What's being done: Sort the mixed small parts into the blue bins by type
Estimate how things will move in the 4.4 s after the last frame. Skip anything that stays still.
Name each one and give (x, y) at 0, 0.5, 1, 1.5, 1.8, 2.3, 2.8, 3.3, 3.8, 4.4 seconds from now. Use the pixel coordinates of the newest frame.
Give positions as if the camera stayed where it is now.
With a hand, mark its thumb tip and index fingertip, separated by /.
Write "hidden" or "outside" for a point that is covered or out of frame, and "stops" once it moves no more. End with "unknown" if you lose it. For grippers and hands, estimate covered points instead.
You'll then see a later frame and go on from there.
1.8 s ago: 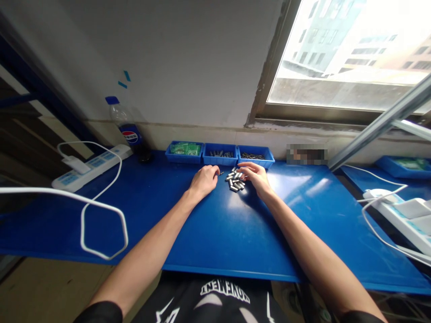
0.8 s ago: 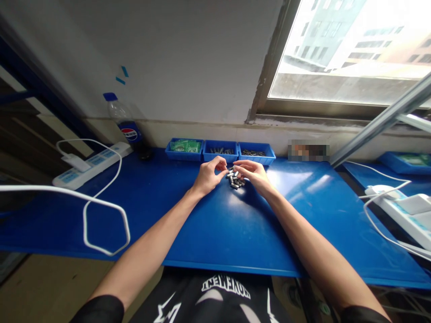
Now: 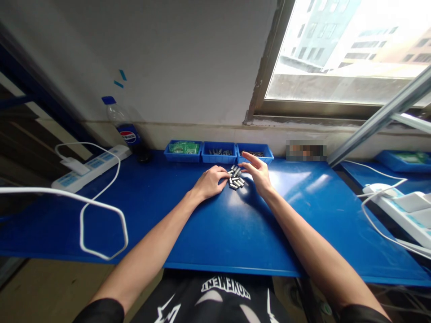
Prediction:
small black cylindrical capacitor: hidden hidden hidden hidden hidden hidden hidden (230, 169) (229, 166) (226, 160)
left hand: (227, 180)/(232, 180) (228, 179)/(232, 176) (228, 169)/(228, 164) (231, 169)/(227, 167) (229, 168)/(227, 166) (228, 166)/(232, 162) (229, 175)/(230, 173) (230, 172)/(230, 170) (228, 166)/(225, 163) (226, 163)/(224, 160)
right hand: (242, 163)/(243, 153) (243, 163)/(241, 157) (242, 163)/(239, 160) (233, 170)/(231, 169) (233, 170)/(233, 166) (240, 165)/(238, 164) (241, 164)/(238, 165) (240, 162)/(236, 162) (232, 171)/(230, 165) (236, 169)/(232, 167)

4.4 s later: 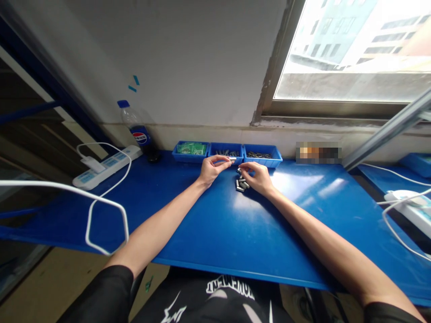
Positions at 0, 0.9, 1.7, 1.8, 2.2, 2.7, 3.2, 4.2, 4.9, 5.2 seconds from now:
small black cylindrical capacitor: hidden (237, 172) (231, 168) (231, 169) (233, 161) hidden hidden hidden hidden hidden
left hand: (233, 164)/(230, 161) (236, 176)/(240, 171) (232, 164)/(231, 163) (232, 164)/(231, 163) (232, 163)/(231, 160) (232, 173)/(242, 172) (235, 172)/(237, 169) (235, 176)/(239, 176) (232, 159)/(229, 156) (231, 164)/(232, 163)
right hand: (242, 171)/(238, 168) (247, 171)/(243, 169) (245, 172)/(241, 170) (245, 172)/(241, 171) (245, 173)/(240, 170) (252, 160)/(246, 163) (242, 170)/(240, 171) (241, 175)/(237, 173) stops

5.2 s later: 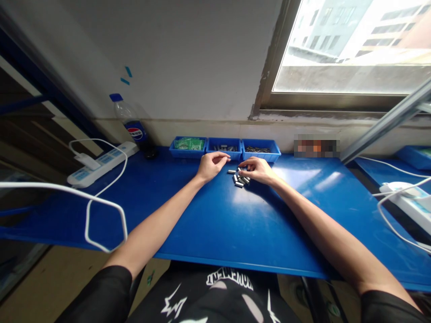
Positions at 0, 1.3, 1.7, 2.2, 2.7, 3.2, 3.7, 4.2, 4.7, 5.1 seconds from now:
small black cylindrical capacitor: (240, 170) (236, 163) (230, 161) hidden hidden hidden hidden hidden hidden hidden
small black cylindrical capacitor: hidden hidden hidden (239, 169) (242, 161) (240, 162) (236, 163) (234, 165) (227, 151) hidden
left hand: (229, 159)/(230, 158) (235, 166)/(235, 165) (230, 162)/(228, 158) (226, 158)/(227, 153) (230, 162)/(231, 162) (230, 163)/(232, 162) (232, 164)/(233, 163) (235, 169)/(233, 166) (225, 152)/(226, 151) (231, 168)/(232, 164)
right hand: (239, 172)/(238, 168) (240, 166)/(239, 162) (236, 169)/(237, 165) (238, 167)/(241, 166) (241, 160)/(245, 162) (239, 163)/(240, 162) (239, 165)/(239, 162) (238, 170)/(238, 165) (237, 166)/(238, 166) (238, 166)/(235, 165)

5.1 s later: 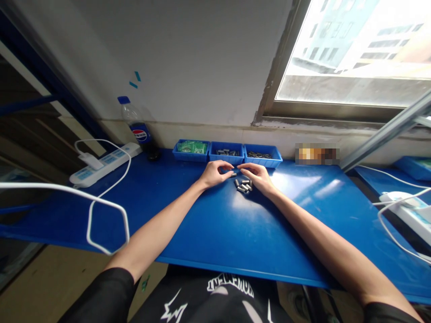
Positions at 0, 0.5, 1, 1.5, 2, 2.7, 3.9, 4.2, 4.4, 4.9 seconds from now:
small black cylindrical capacitor: (233, 175) (238, 166) (236, 168) (234, 162) hidden hidden hidden hidden hidden hidden
left hand: (234, 172)/(234, 169) (238, 167)/(237, 168) (235, 165)/(233, 166) (235, 163)/(231, 159) (235, 161)/(232, 149) (248, 192)/(255, 192) (238, 169)/(235, 164) (240, 171)/(231, 169) (240, 170)/(231, 168) (240, 170)/(237, 166)
right hand: (241, 170)/(237, 169) (242, 168)/(239, 167) (240, 171)/(238, 168) (240, 172)/(237, 170) (240, 171)/(237, 170) (251, 163)/(248, 163) (245, 167)/(243, 164) (239, 174)/(237, 167) (237, 177)/(235, 171) (241, 169)/(238, 170)

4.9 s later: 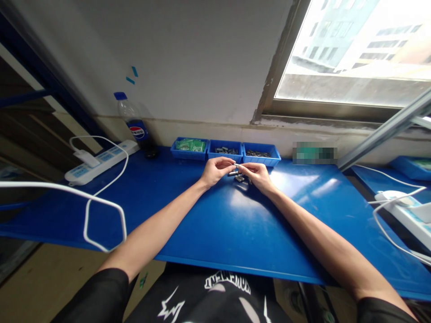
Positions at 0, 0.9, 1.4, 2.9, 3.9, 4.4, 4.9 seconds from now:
small black cylindrical capacitor: hidden (233, 172) (244, 162) hidden hidden hidden hidden
small black cylindrical capacitor: hidden hidden hidden (236, 173) (238, 167) (236, 168) (225, 151)
left hand: (238, 169)/(235, 164) (229, 163)/(231, 162) (233, 168)/(235, 166) (229, 161)/(230, 158) (239, 172)/(238, 168) (237, 169)/(237, 166) (225, 158)/(223, 149)
right hand: (239, 167)/(236, 168) (234, 175)/(232, 171) (247, 161)/(246, 161) (236, 176)/(234, 172) (241, 170)/(241, 166) (238, 171)/(238, 169) (237, 174)/(234, 170)

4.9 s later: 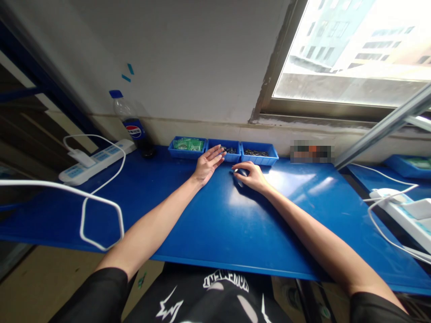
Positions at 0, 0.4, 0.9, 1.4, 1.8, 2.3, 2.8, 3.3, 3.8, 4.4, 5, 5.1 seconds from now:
small black cylindrical capacitor: (235, 170) (238, 163) (238, 163) (237, 164) (235, 166) (235, 167) (224, 150) hidden hidden hidden hidden hidden
small black cylindrical capacitor: hidden hidden hidden hidden hidden hidden hidden hidden (235, 173) (238, 162) (237, 166) (237, 166)
left hand: (223, 157)/(221, 148) (226, 161)/(228, 158) (229, 163)/(231, 163) (231, 165)/(233, 163) (234, 166)/(234, 164) (235, 170)/(234, 165) (223, 158)/(222, 151) (226, 160)/(226, 158) (224, 160)/(226, 158) (229, 163)/(230, 162) (236, 171)/(235, 167) (236, 171)/(235, 167)
right hand: (235, 173)/(232, 170) (238, 166)/(236, 163) (241, 163)/(240, 165) (242, 164)/(240, 162) (239, 168)/(236, 164) (236, 172)/(237, 167) (234, 173)/(233, 168) (244, 182)/(239, 172) (233, 174)/(235, 172) (241, 162)/(240, 162) (240, 165)/(239, 165) (239, 165)/(238, 164)

